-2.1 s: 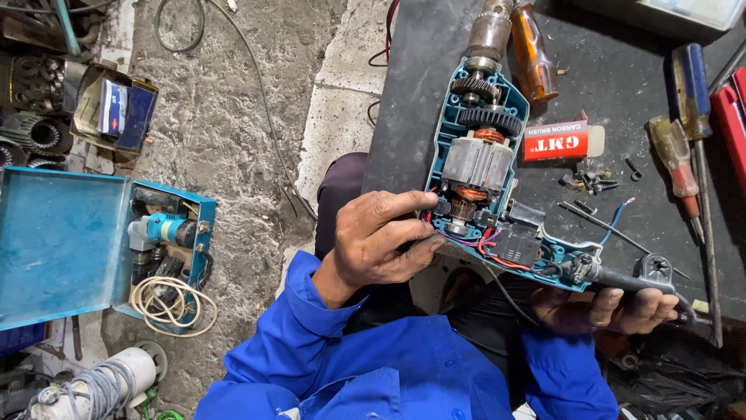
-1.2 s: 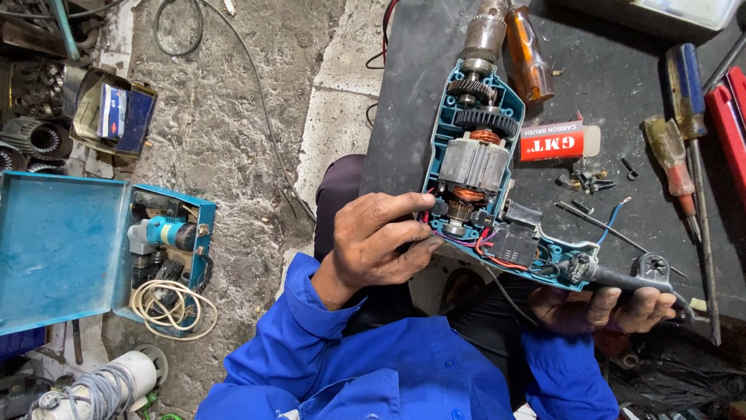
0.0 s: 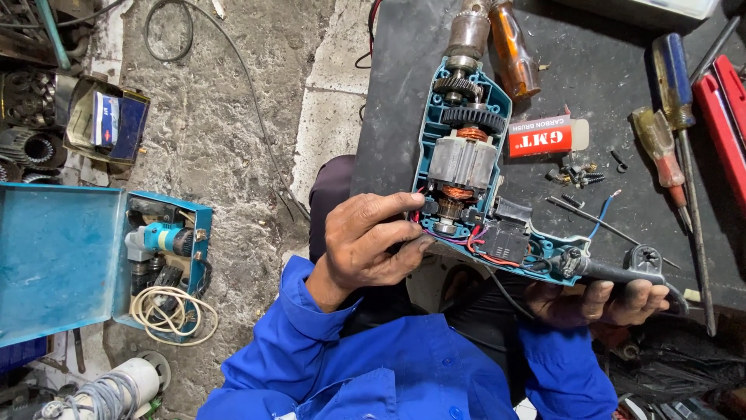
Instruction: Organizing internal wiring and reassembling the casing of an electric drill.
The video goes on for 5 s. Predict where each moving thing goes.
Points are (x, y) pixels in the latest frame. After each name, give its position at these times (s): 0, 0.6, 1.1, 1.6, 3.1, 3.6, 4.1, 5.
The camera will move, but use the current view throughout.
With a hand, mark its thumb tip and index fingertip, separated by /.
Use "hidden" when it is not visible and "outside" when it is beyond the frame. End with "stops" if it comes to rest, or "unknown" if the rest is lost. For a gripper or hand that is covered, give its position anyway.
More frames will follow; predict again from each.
left hand: (429, 235)/(417, 230) (434, 233)/(422, 229) (435, 232)/(422, 228) (434, 233)/(420, 229) (443, 245)/(424, 229) (440, 248)/(417, 235) (438, 245)/(414, 231) (436, 240)/(414, 228)
right hand: (559, 290)/(606, 286) (561, 290)/(604, 288) (559, 291)/(605, 287) (551, 286)/(603, 284) (579, 321)/(608, 284) (693, 127)/(736, 94) (536, 322)/(534, 284) (543, 282)/(576, 224)

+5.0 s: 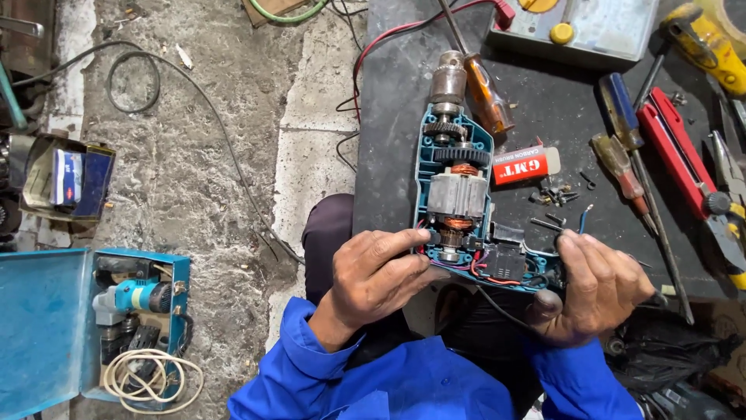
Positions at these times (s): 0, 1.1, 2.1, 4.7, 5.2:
left hand: (444, 270)/(422, 261) (443, 270)/(425, 261) (448, 266)/(439, 264) (449, 273)/(430, 264) (451, 269)/(433, 263)
right hand: (546, 297)/(563, 241) (552, 301)/(564, 241) (541, 313)/(565, 239) unknown

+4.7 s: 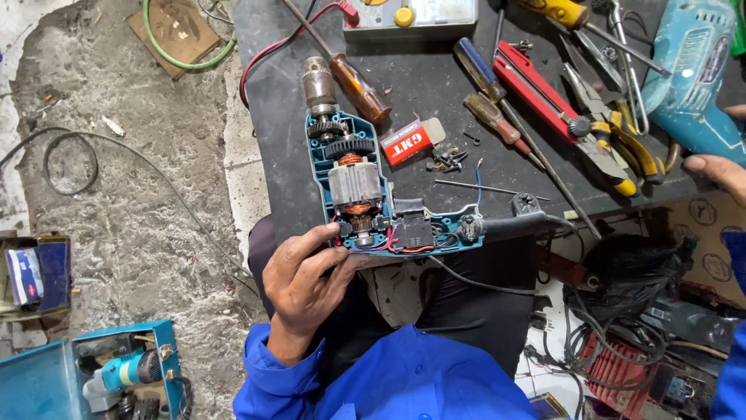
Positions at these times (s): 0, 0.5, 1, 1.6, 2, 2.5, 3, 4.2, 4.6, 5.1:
teal electric drill body: (361, 202) (362, 201) (364, 202) (362, 202) (358, 205) (353, 204) (340, 203) (355, 200) stops
teal drill casing half: hidden hidden (723, 77) (629, 104) (562, 109) (471, 129) (371, 165) (511, 119) (514, 132) (508, 132)
left hand: (362, 255)/(339, 252) (363, 252)/(342, 251) (364, 253)/(345, 252) (363, 256)/(343, 252) (356, 256)/(337, 254) (354, 258)/(334, 253) (347, 255)/(326, 262) (392, 270)/(391, 265) (402, 255)/(411, 253) (413, 251)/(413, 251)

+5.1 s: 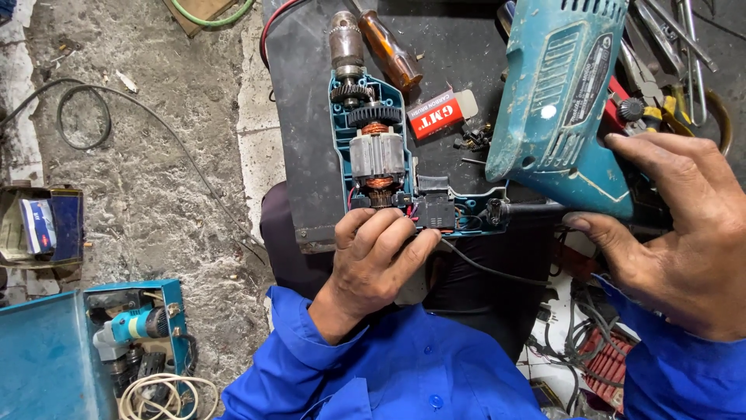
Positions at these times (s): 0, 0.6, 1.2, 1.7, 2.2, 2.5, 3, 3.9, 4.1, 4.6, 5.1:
teal electric drill body: (382, 175) (380, 176) (338, 176) (348, 184) (346, 185) (349, 186) (336, 181) (350, 175) (349, 184) (349, 182) (364, 176)
teal drill casing half: (562, 107) (496, 128) (380, 151) (375, 153) (376, 153) (376, 155) (378, 153) (405, 127) (374, 154) (376, 156) (369, 169)
left hand: (434, 232)/(434, 232) (415, 246)/(423, 244) (309, 208)/(308, 177) (326, 205)/(326, 173) stops
right hand: (570, 215)/(619, 135) (526, 233)/(559, 148) (433, 244)/(444, 165) (425, 242)/(430, 173) (424, 242)/(429, 172) (424, 243)/(429, 172) (431, 244)/(436, 172) (458, 233)/(468, 150) (427, 243)/(431, 171) (428, 245)/(432, 174) (423, 251)/(424, 183)

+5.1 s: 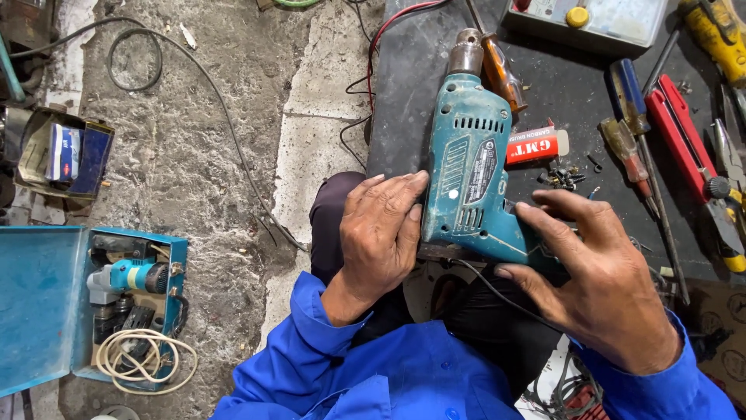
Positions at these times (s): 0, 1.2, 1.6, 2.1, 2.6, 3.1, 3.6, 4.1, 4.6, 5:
teal electric drill body: (464, 187) (473, 192) (474, 194) (471, 200) (464, 246) (492, 273) (433, 226) (442, 227) (444, 199) (453, 184)
teal drill casing half: (470, 181) (479, 184) (477, 187) (472, 195) (465, 242) (494, 269) (434, 221) (443, 222) (445, 195) (454, 180)
left hand: (415, 205)/(425, 179) (492, 190)/(482, 129) (494, 190)/(435, 104) (512, 198)/(478, 148) (490, 241)/(472, 193) (522, 297)/(497, 225) (458, 233)/(445, 167) (468, 234)/(458, 159) (466, 193)/(453, 138) (475, 175)/(463, 132)
right hand: (501, 272)/(522, 208) (534, 261)/(550, 213) (538, 264)/(555, 216) (535, 277)/(550, 233) (529, 336)/(550, 265) (512, 255)/(505, 202) (539, 319)/(529, 266) (518, 311)/(530, 279) (524, 287)/(538, 240) (503, 283)/(534, 223)

